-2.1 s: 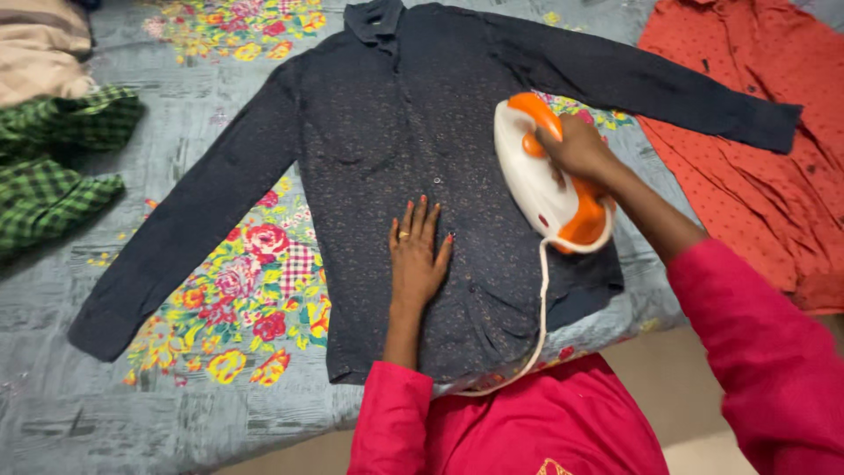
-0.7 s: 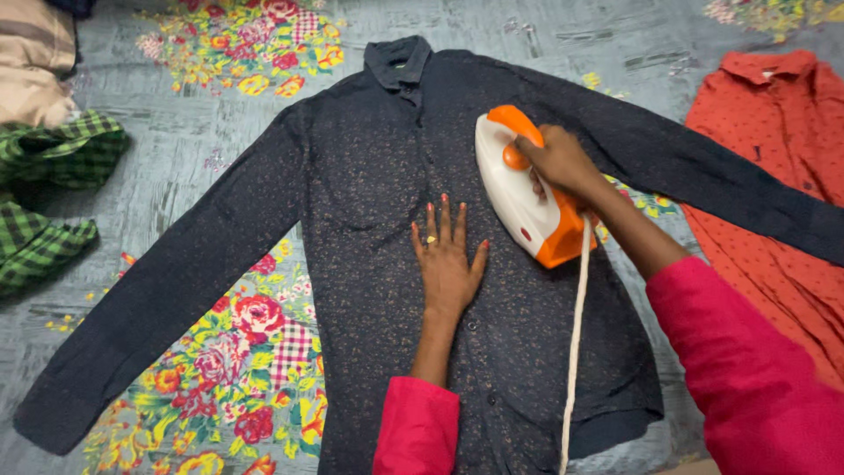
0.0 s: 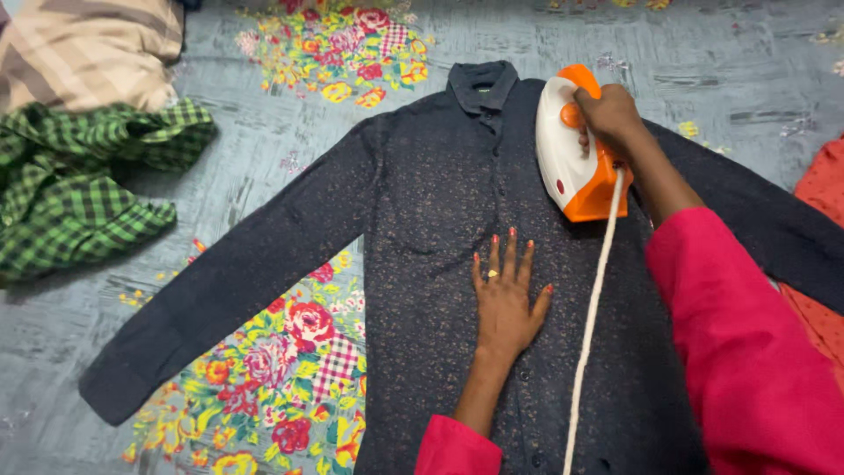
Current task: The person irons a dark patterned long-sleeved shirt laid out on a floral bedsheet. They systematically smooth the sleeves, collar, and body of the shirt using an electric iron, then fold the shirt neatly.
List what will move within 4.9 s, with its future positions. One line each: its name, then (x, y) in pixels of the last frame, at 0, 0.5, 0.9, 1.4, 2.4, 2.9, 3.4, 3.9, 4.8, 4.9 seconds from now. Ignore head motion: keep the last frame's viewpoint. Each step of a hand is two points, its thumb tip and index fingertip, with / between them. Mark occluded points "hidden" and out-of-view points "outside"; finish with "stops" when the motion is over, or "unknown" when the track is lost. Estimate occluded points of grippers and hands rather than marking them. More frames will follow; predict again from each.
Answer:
white and orange electric iron: (579, 145) (582, 200) (620, 356) (599, 306) (543, 153) (554, 199) (596, 305) (560, 196) (636, 155) (659, 161)
left hand: (549, 287)/(527, 241) (546, 285)/(528, 239) (528, 282)/(493, 241) (524, 280)/(490, 237) (527, 277)/(493, 232) (526, 280)/(495, 227) (517, 276)/(493, 227) (517, 274)/(499, 232) stops
right hand: (576, 92)/(583, 118) (575, 148)/(586, 166) (605, 298)/(620, 302) (587, 251)/(588, 264) (538, 94)/(545, 123) (542, 143)/(561, 171) (572, 251)/(592, 253) (544, 141)/(564, 147) (618, 127)/(627, 121) (647, 129)/(653, 128)

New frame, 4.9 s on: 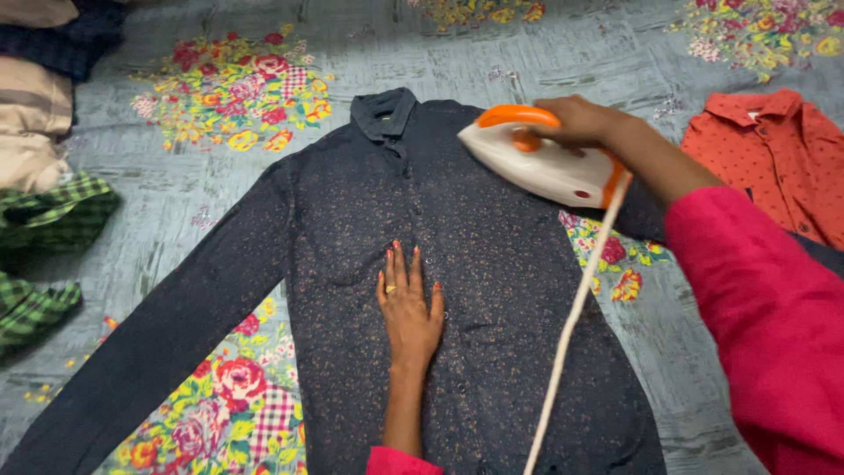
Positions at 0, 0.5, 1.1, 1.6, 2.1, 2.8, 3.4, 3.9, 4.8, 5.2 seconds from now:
white and orange electric iron: (546, 158) (667, 198) (586, 144) (632, 176) (713, 218) (623, 183) (804, 249) (767, 234) (652, 206) (802, 243)
right hand: (527, 132)/(536, 129) (660, 170)/(658, 160) (572, 115)/(576, 115) (623, 144)/(621, 145) (701, 196)/(691, 186) (613, 168)/(613, 163) (804, 229)/(797, 224) (755, 213)/(755, 215) (637, 190)/(635, 186) (804, 218)/(805, 218)

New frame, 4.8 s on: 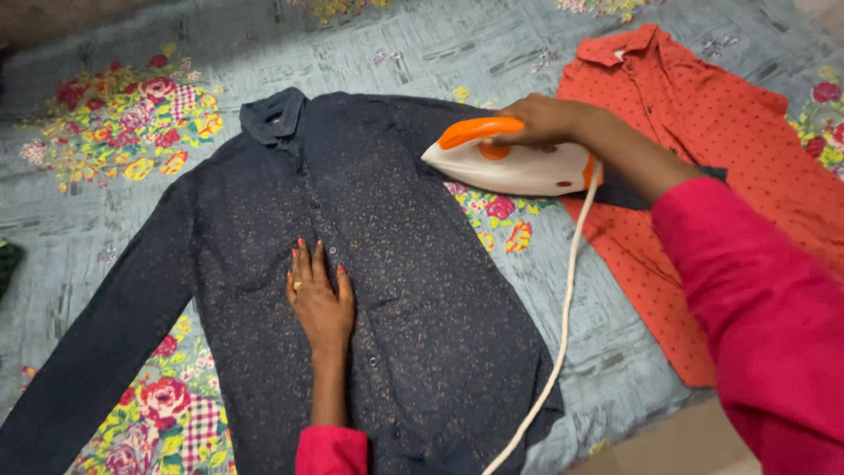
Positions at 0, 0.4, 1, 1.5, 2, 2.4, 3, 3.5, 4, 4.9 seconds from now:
white and orange electric iron: (512, 158) (649, 165) (584, 158) (403, 137) (375, 156) (398, 202) (456, 385) (380, 395) (266, 292) (186, 243)
left hand: (340, 268)/(315, 243) (340, 269)/(317, 242) (339, 271)/(311, 245) (345, 267)/(315, 242) (343, 272)/(312, 247) (345, 266)/(312, 243) (299, 339)/(242, 331) (294, 346)/(232, 336) (291, 344)/(225, 338) (298, 333)/(236, 327)
right hand: (492, 146)/(497, 143) (642, 142)/(650, 141) (573, 139)/(570, 136) (374, 122)/(392, 120) (340, 130)/(355, 133) (359, 174)/(374, 178) (422, 371)/(430, 349) (340, 375)/(360, 362) (216, 275)/(244, 265) (157, 242)/(153, 220)

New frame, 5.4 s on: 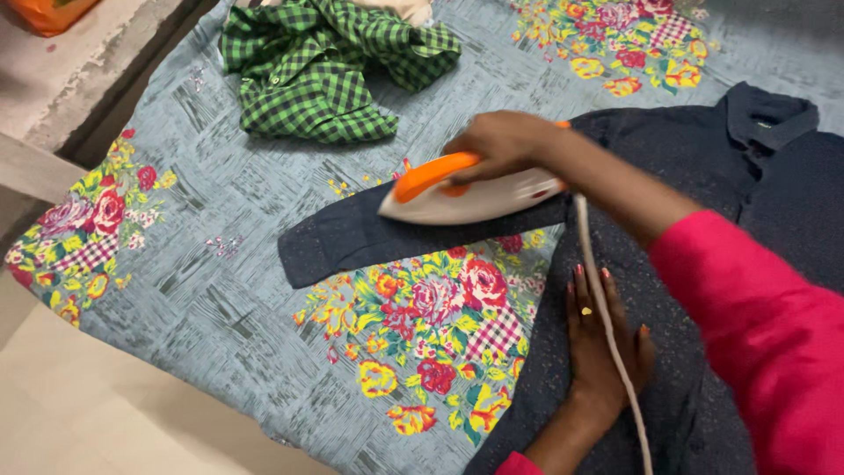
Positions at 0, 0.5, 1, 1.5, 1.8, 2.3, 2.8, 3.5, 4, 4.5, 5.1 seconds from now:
white and orange electric iron: (475, 185) (460, 205) (546, 201) (412, 225) (373, 230) (470, 207) (428, 204) (390, 210) (578, 147) (626, 138) (655, 190)
left hand: (644, 331)/(599, 274) (635, 322)/(610, 272) (451, 259)/(386, 246) (416, 264)/(369, 273) (400, 291)/(369, 277) (415, 278)/(379, 264) (422, 281)/(385, 266) (435, 264)/(385, 265) (457, 257)/(404, 246) (466, 257)/(428, 235) (488, 263)/(449, 230)
right hand: (451, 190)/(455, 172) (429, 200)/(442, 190) (536, 195)/(543, 185) (389, 233)/(396, 212) (347, 236)/(353, 217) (453, 215)/(475, 189) (405, 211)/(425, 181) (362, 219)/(388, 191) (579, 139)/(578, 119) (618, 123)/(639, 110) (589, 153)/(629, 165)

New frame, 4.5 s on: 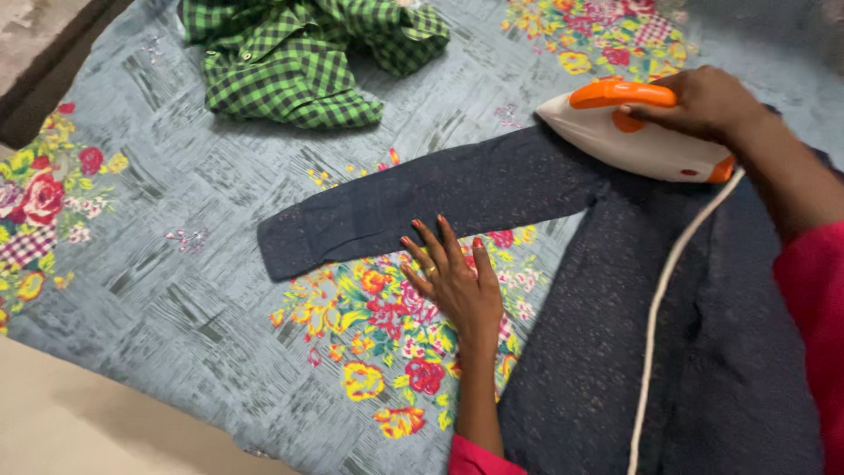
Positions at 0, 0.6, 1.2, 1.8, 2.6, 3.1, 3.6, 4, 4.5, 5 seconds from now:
white and orange electric iron: (637, 129) (663, 184) (676, 364) outside (619, 404) (605, 286) (605, 255) (576, 386) outside (595, 301)
left hand: (478, 242)/(437, 217) (498, 249)/(458, 212) (493, 242)/(456, 203) (540, 295)/(529, 251) outside/(583, 442) (546, 337)/(547, 288) (549, 332)/(539, 286) (509, 322)/(507, 278) (498, 312)/(504, 272) (518, 319)/(519, 284)
right hand: (632, 114)/(651, 102) (601, 142)/(638, 158) (679, 310)/(671, 325) outside (627, 358)/(637, 355) (609, 235)/(627, 246) (613, 207)/(614, 226) (572, 335)/(580, 336) outside/(595, 472) (603, 248)/(629, 255)

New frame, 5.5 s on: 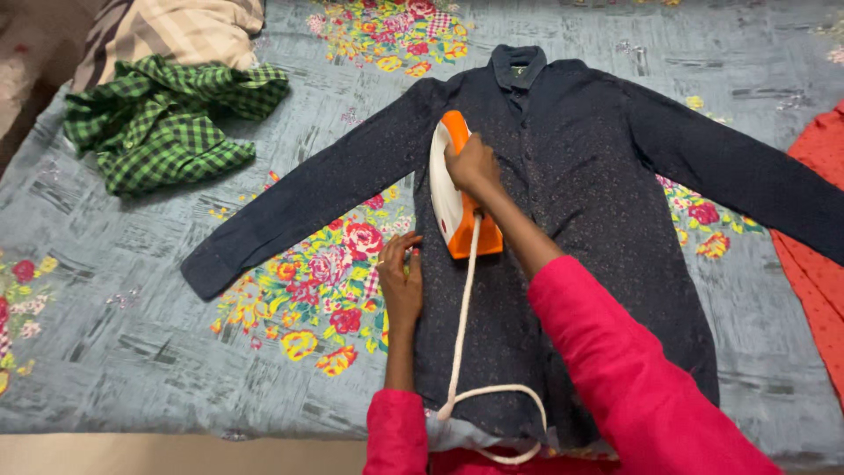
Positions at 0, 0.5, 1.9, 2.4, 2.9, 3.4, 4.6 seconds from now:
white and orange electric iron: (462, 186) (494, 288) (586, 207) (567, 134) (564, 139) (618, 237) (640, 197)
left hand: (414, 250)/(416, 239) (420, 250)/(424, 240) (548, 264)/(528, 224) (548, 263)/(528, 220) (548, 269)/(530, 228) (549, 261)/(531, 221) (546, 265)/(532, 228)
right hand: (447, 146)/(471, 146) (468, 240)/(491, 234) (580, 164)/(585, 183) (562, 89)/(571, 106) (556, 96)/(571, 114) (605, 194)/(613, 205) (639, 149)/(642, 167)

